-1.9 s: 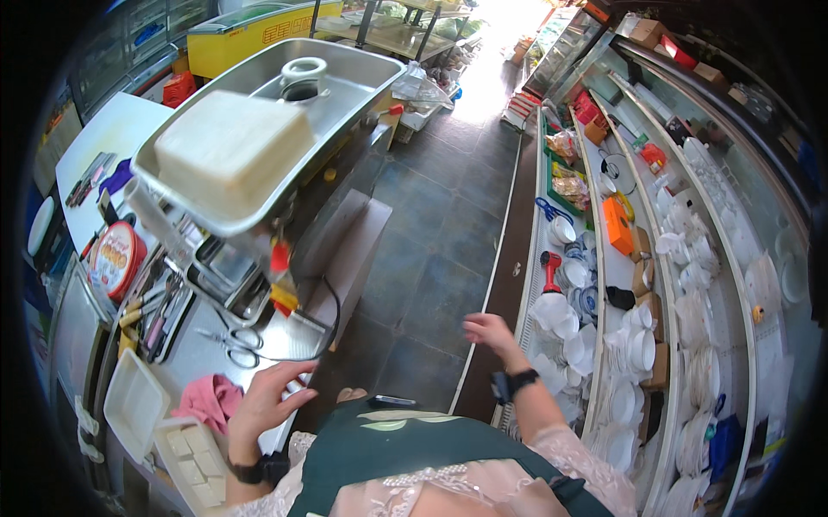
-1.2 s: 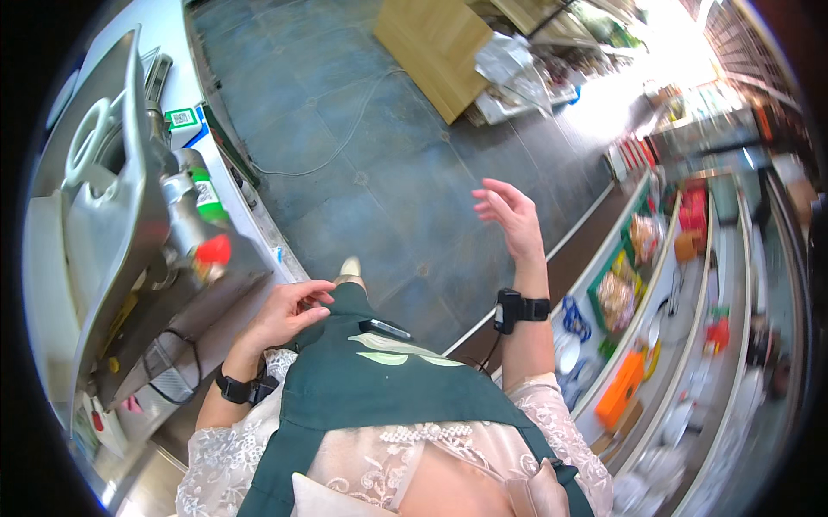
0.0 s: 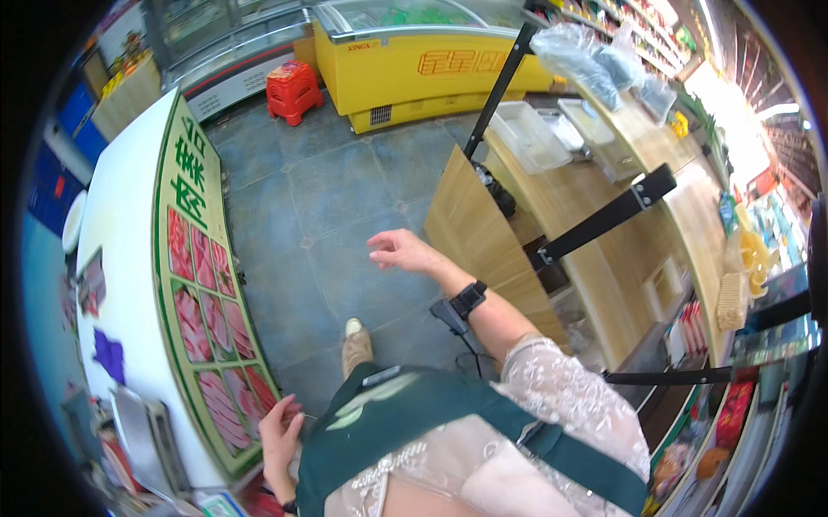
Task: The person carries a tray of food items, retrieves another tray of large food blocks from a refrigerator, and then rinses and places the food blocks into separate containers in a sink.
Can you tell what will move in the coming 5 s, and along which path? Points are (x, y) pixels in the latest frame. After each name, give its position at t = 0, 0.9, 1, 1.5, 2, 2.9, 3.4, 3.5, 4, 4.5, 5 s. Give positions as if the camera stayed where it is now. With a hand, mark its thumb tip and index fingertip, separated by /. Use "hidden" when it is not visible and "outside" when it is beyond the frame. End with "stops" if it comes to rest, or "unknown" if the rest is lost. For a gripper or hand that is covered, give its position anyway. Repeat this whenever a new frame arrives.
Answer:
large white plastic tray: (589, 123) (589, 123) (589, 123) (589, 123) (596, 119) (592, 122) (574, 98) (565, 89) (487, 51) (412, 56) (351, 115)
L-shaped group of tofu blocks: hidden hidden hidden (621, 155) (621, 155) (612, 139) (602, 123) (594, 116) (508, 76) (417, 66) (355, 141)
light blue plastic scraper: hidden (588, 113) (588, 113) (588, 113) (588, 113) (580, 115) (558, 86) (550, 78) (484, 52) (421, 57) (358, 105)
left hand: (300, 420)/(291, 399) (330, 84)/(338, 77) (344, 72)/(352, 67) (463, 34)/(473, 35) (546, 62)/(554, 66) (603, 123)/(599, 123) (589, 99)/(587, 98) (584, 94)/(583, 95) (529, 83)/(530, 89) (460, 94)/(466, 100) (419, 149)/(428, 156)
right hand: (379, 255)/(375, 245) (432, 45)/(430, 48) (450, 48)/(448, 51) (550, 95)/(553, 104) (571, 131)/(570, 140) (562, 138)/(553, 140) (530, 100)/(522, 103) (515, 90)/(507, 92) (423, 48)/(415, 49) (354, 47)/(352, 47) (269, 108)/(268, 107)

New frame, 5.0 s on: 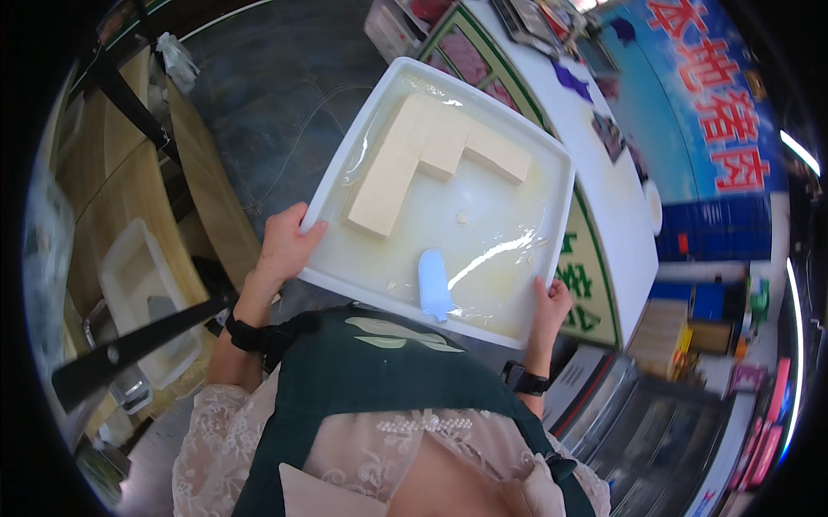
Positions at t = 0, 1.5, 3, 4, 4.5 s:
large white plastic tray: (442, 207) outside outside outside outside
L-shaped group of tofu blocks: (427, 140) outside outside outside (562, 6)
light blue plastic scraper: (433, 284) outside outside outside outside
left hand: (323, 226)/(308, 228) outside outside outside outside/(553, 0)
right hand: (539, 280)/(541, 286) outside outside outside outside

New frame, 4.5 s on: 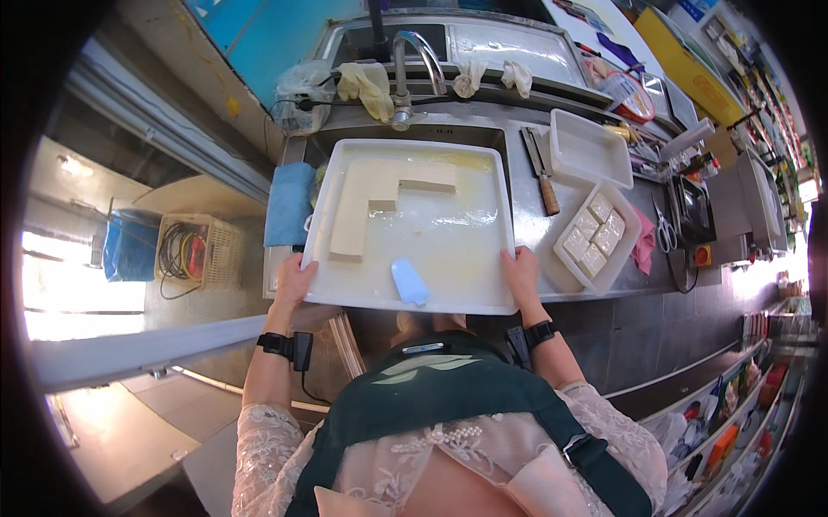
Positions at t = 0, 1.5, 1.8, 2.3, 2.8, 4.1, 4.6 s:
large white plastic tray: (411, 225) (413, 219) (411, 221) (416, 220) (409, 221) (404, 207) (404, 207)
light blue plastic scraper: (409, 282) (422, 236) stops
chrome gooseneck faucet: (414, 54) (384, 60) (374, 60) (376, 79) stops
left hand: (315, 264)/(310, 264) (329, 242)/(318, 252) (330, 238)/(319, 241) (329, 215)/(325, 213) (338, 214)/(329, 226) (348, 197)/(346, 187) (356, 255)/(342, 213)
right hand: (504, 251)/(513, 255) (395, 123)/(387, 94) (392, 138)/(375, 96) (425, 129)/(436, 108) (417, 137)/(426, 121) (362, 159)/(353, 163) (345, 234)/(354, 203)

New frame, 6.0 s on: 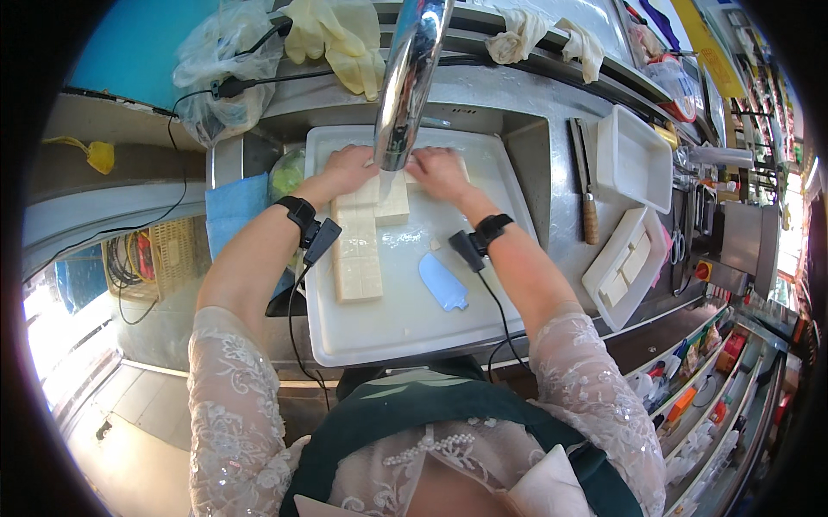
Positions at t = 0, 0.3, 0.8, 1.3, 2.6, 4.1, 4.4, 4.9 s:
L-shaped group of tofu blocks: (369, 200) (371, 197) (364, 208) (368, 189) (366, 187) (368, 167) (372, 167) (368, 173)
left hand: (378, 166)/(376, 158) (374, 163)/(375, 156) (358, 186)/(347, 155) (375, 300)/(359, 236) (367, 279)/(372, 229) (371, 239)/(366, 189) (363, 250)/(363, 196) (341, 256)/(343, 212)
right hand: (409, 165)/(419, 161) (416, 162)/(425, 160) (375, 197)/(378, 167) (377, 307)/(359, 243) (392, 209)/(386, 169) (406, 212)/(415, 157) (425, 179)/(442, 141) (411, 158)/(433, 124)

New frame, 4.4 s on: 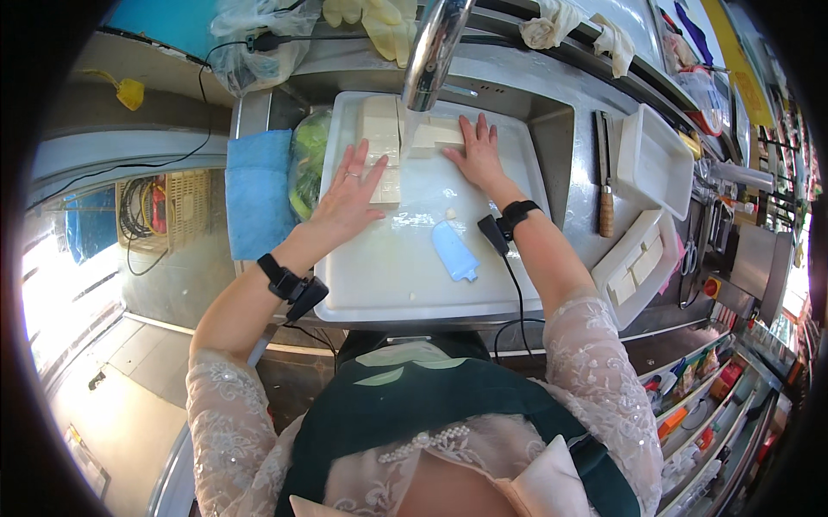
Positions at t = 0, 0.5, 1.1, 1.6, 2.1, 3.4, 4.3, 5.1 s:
L-shaped group of tofu blocks: (395, 136) (390, 141) (393, 139) (395, 140) (398, 139) (383, 220) (388, 150) (395, 134)
left hand: (377, 213)/(383, 160) (354, 217)/(362, 173) (353, 215)/(361, 173) (375, 125)/(368, 104) (375, 113)/(371, 103) (416, 103)/(434, 98) (377, 183)/(370, 157) (373, 163)/(360, 141)
right hand: (446, 154)/(466, 119) (434, 133)/(459, 102) (399, 158)/(413, 142) (470, 120)/(492, 117) (458, 131)/(483, 119) (439, 121)/(412, 117) (434, 139)/(415, 134) (405, 152)/(417, 144)

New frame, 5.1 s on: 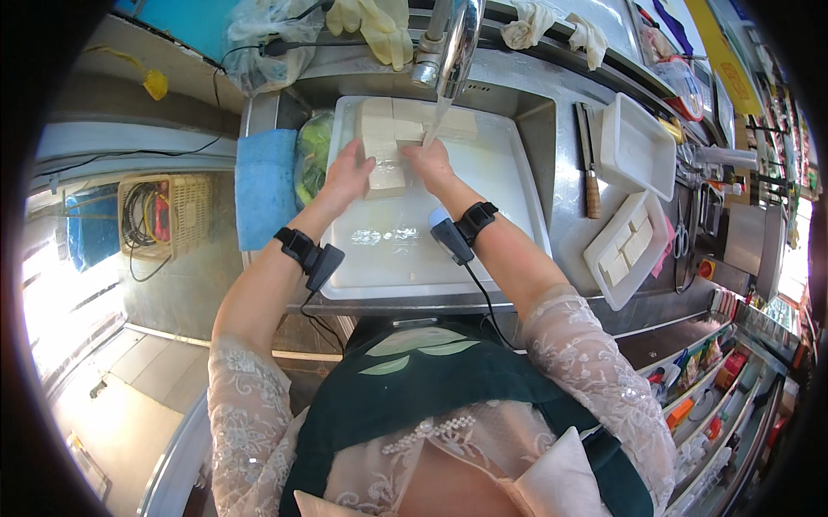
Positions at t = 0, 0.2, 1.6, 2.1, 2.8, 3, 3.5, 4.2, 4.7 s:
L-shaped group of tofu blocks: (393, 132) (397, 132) (385, 117) (384, 128) (379, 127) (376, 122) (383, 132) (400, 120) (400, 120)
left hand: (373, 159)/(361, 140) (384, 127)/(369, 114) (435, 121)/(445, 131) (388, 199)/(403, 165) (395, 192)/(408, 160) (396, 176)/(401, 140) (389, 152)/(367, 126) (444, 124)/(449, 135) (421, 136)/(428, 132)
right hand: (403, 150)/(413, 143) (417, 148)/(424, 141) (428, 140)/(416, 133) (401, 144)/(395, 145) (410, 113)/(398, 117) (411, 107)/(396, 106) (417, 102)/(404, 99) (443, 113)/(437, 106) (437, 96)/(436, 89)

